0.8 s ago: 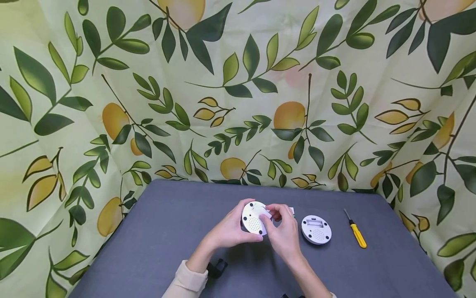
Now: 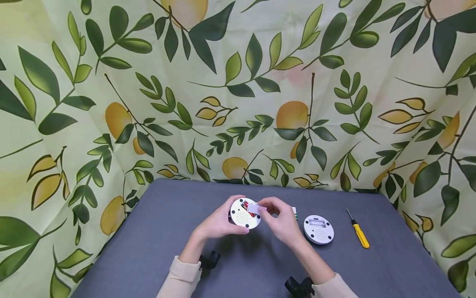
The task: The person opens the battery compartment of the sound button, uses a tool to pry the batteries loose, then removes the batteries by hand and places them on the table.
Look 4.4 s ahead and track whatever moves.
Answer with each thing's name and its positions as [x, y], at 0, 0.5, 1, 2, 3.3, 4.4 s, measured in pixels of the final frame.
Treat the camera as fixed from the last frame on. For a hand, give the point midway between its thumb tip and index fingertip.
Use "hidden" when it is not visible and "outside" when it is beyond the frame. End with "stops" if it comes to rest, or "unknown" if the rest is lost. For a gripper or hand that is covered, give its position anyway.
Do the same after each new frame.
round white sound button: [245, 214] [233, 208] [230, 206] [226, 203] stops
white battery cover: [254, 209] [257, 202] [255, 197] [250, 207] stops
red battery: [246, 206] [238, 202] [235, 200] [231, 197] stops
left hand: [249, 216] [237, 210] [233, 207] [229, 205] stops
right hand: [261, 209] [263, 202] [261, 195] [255, 206] [258, 207] [286, 227]

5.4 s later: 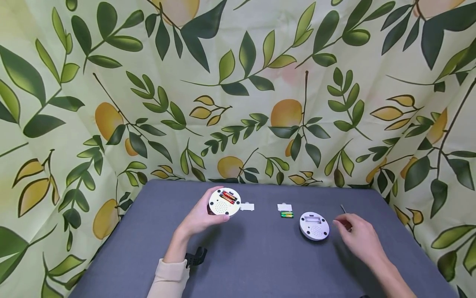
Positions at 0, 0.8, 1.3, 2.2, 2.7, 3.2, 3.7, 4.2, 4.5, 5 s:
yellow-handled screwdriver: [344, 209] [351, 225] [352, 225] [350, 220] [346, 212] [335, 205] [321, 202] [307, 198] [299, 196] [286, 195]
right hand: [339, 225] [361, 229] [360, 233] [360, 223] [357, 214] [345, 204] [332, 200] [320, 197] [312, 197] [297, 195]

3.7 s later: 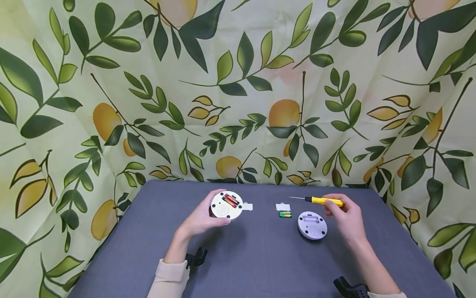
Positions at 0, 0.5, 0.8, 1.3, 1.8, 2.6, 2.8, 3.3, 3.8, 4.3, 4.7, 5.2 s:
round white sound button: [226, 206] [227, 206] [228, 207] [228, 207] [229, 209] [233, 211] [234, 211] [236, 214] [235, 214] [232, 212] stops
yellow-handled screwdriver: [318, 200] [305, 197] [297, 196] [283, 195] [276, 200] [274, 204] [273, 203] [273, 206] [272, 207] [271, 208] [270, 208] [274, 204]
red battery: [232, 199] [233, 200] [234, 201] [235, 200] [236, 203] [239, 205] [242, 206] [243, 209] [242, 209] [238, 207] stops
left hand: [229, 207] [230, 207] [231, 208] [232, 208] [233, 211] [236, 212] [237, 213] [239, 215] [238, 215] [235, 213] stops
right hand: [330, 199] [318, 197] [310, 196] [295, 195] [285, 199] [284, 201] [283, 199] [279, 200] [277, 203] [277, 209] [277, 210] [282, 206]

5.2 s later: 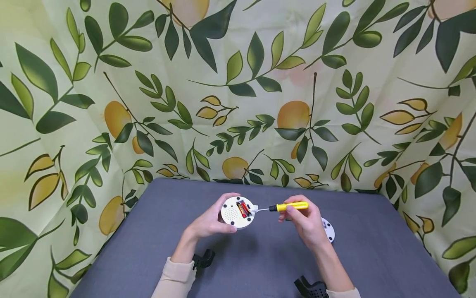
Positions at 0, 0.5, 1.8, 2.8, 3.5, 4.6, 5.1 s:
yellow-handled screwdriver: [281, 207] [273, 202] [266, 195] [265, 195] [266, 194] [268, 195] [269, 198]
right hand: [289, 209] [280, 201] [271, 193] [269, 190] [270, 190] [272, 190] [274, 196]

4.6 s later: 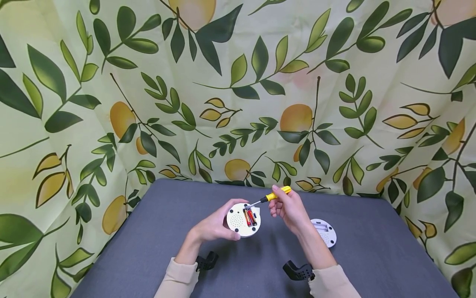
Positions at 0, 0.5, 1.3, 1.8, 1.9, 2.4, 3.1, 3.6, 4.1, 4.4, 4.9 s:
yellow-handled screwdriver: [270, 197] [272, 200] [281, 210] [296, 216] [302, 217] [329, 220] [356, 227] [366, 233] [368, 236] [366, 237] [365, 238]
right hand: [274, 192] [277, 198] [284, 214] [301, 220] [306, 221] [332, 222] [362, 228] [375, 235] [378, 240] [378, 245] [375, 246]

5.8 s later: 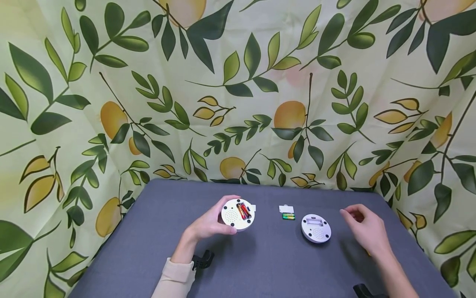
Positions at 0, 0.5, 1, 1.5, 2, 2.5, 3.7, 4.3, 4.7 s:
red battery: [245, 210] [245, 210] [245, 209] [245, 209] [245, 209] [245, 211] [248, 208] [249, 206] [252, 202]
right hand: [348, 214] [330, 207] [312, 209] [290, 214] [266, 218] [254, 220] [255, 210] [256, 208] [259, 203]

